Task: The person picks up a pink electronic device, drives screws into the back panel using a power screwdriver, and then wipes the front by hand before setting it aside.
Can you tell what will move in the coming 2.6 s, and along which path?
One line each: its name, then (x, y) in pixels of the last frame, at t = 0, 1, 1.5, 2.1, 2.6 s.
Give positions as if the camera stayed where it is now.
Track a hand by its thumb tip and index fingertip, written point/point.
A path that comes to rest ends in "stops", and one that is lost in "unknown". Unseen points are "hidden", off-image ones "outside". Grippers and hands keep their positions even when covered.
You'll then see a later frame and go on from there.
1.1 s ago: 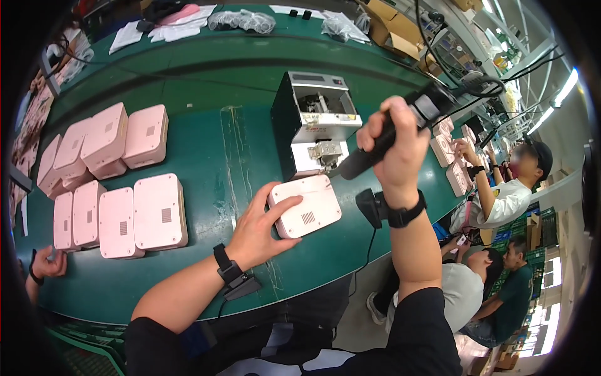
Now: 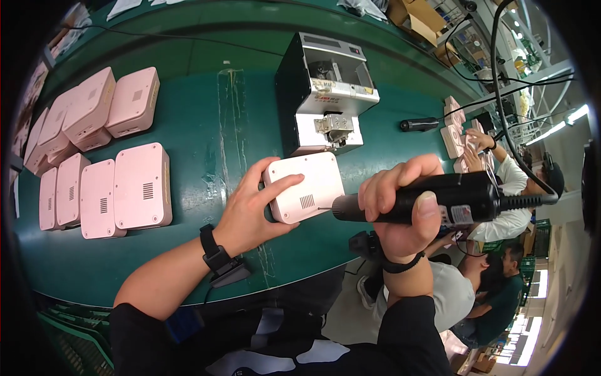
black power screwdriver: (421, 200) (421, 233) (378, 236) (456, 231) (427, 170)
left hand: (290, 223)/(301, 178) (295, 221)/(299, 172) (295, 224)/(301, 178) (294, 222)/(300, 175) (232, 201)/(282, 176)
right hand: (433, 198)/(404, 176) (465, 265)/(423, 180) (392, 268)/(373, 195) (498, 228)/(470, 198) (434, 146)/(430, 151)

